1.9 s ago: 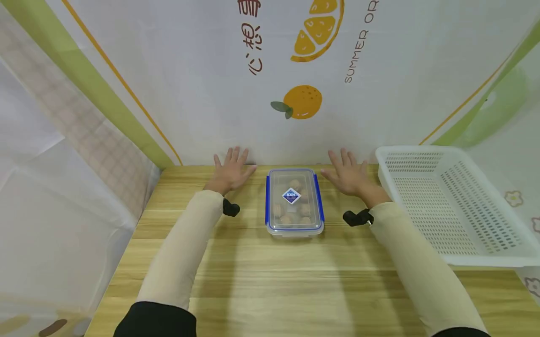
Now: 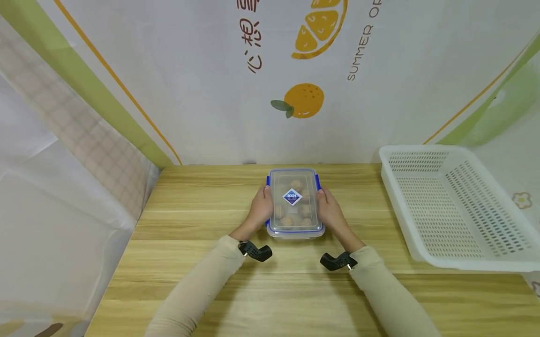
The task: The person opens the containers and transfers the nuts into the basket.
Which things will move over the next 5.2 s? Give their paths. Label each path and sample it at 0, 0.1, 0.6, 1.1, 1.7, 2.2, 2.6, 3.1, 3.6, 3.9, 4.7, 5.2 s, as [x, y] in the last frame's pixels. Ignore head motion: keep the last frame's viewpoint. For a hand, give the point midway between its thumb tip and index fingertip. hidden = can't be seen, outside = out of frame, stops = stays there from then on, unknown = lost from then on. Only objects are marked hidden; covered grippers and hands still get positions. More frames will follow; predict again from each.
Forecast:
left hand: [265, 186] [265, 187] [265, 186] [265, 187] [265, 188] [265, 187] [265, 190] [262, 195] [265, 189] [259, 187] [266, 199] [267, 199]
right hand: [318, 188] [318, 188] [318, 188] [320, 193] [315, 185] [309, 188] [309, 188] [308, 188] [308, 188] [308, 189] [313, 199] [312, 199]

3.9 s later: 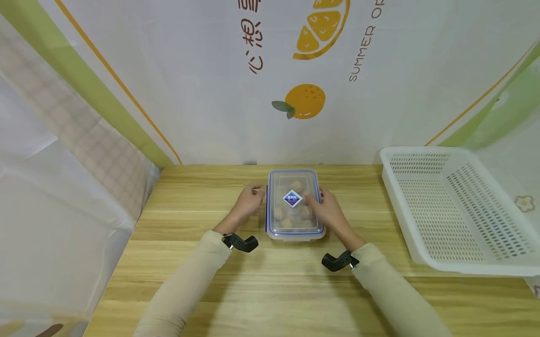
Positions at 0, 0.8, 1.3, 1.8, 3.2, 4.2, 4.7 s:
clear plastic lid with blue seal: [294, 201] [294, 202] [295, 202] [294, 199] [302, 177] [296, 177] [287, 182]
left hand: [259, 188] [267, 200] [267, 200] [267, 196] [262, 172] [264, 168] [253, 169]
right hand: [308, 190] [313, 200] [313, 200] [314, 198] [321, 174] [318, 169] [309, 168]

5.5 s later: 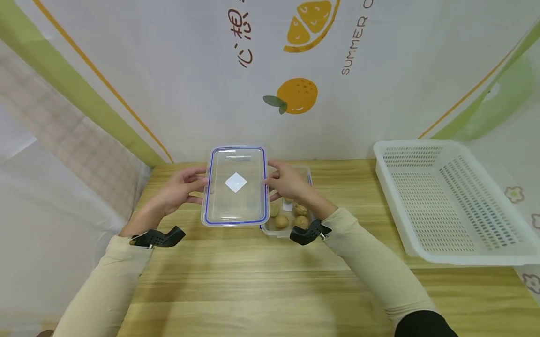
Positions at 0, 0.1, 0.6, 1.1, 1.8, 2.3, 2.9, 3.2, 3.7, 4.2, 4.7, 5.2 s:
clear plastic lid with blue seal: [236, 185] [232, 187] [220, 194] [215, 204] [214, 212] stops
left hand: [205, 175] [202, 177] [191, 185] [188, 196] [187, 204] [188, 205] [188, 203] [185, 197] [196, 181] [225, 179] [248, 191] [258, 198]
right hand: [261, 170] [256, 172] [242, 182] [241, 193] [235, 203] [235, 205] [231, 202] [231, 185] [248, 169] [271, 176] [272, 189] [269, 202]

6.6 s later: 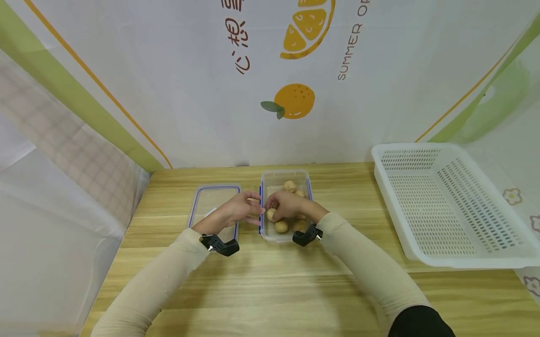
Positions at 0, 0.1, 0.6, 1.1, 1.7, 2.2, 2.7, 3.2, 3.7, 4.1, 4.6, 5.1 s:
walnut: [272, 214] [272, 214] [277, 193] [288, 181] [322, 160] [361, 151] [386, 153] [391, 162] [389, 174] [390, 177] stops
right hand: [267, 216] [267, 215] [270, 193] [280, 181] [315, 159] [357, 148] [384, 151] [388, 159] [384, 173] [382, 177] [383, 176] [387, 169]

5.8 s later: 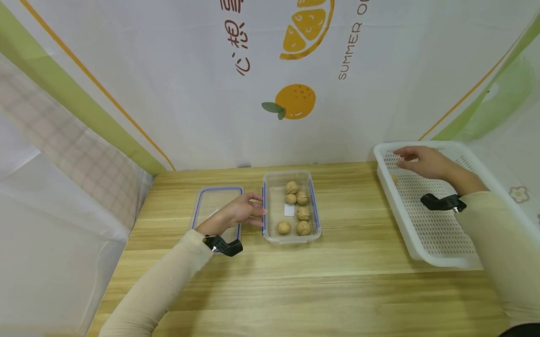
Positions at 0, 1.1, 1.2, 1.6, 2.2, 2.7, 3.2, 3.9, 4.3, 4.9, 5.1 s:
walnut: [284, 227] [284, 227] [284, 227] [284, 227] [284, 227] [284, 227] [280, 233] [279, 234] [280, 230] [284, 217] [286, 211]
right hand: [392, 158] [333, 176] [325, 180] [302, 194] [282, 215] [277, 228] [275, 236] [274, 239] [274, 230] [278, 216] [280, 211]

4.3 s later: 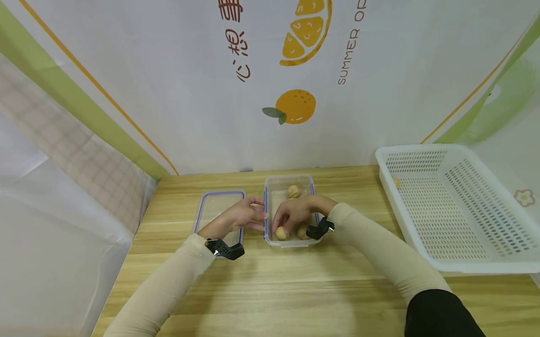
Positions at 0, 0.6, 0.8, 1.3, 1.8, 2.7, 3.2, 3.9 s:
walnut: [282, 233] [286, 220] [287, 214] [302, 199] [329, 179] [382, 162] [402, 162] [411, 169]
right hand: [275, 234] [280, 220] [281, 215] [294, 200] [322, 180] [377, 161] [400, 160] [408, 167]

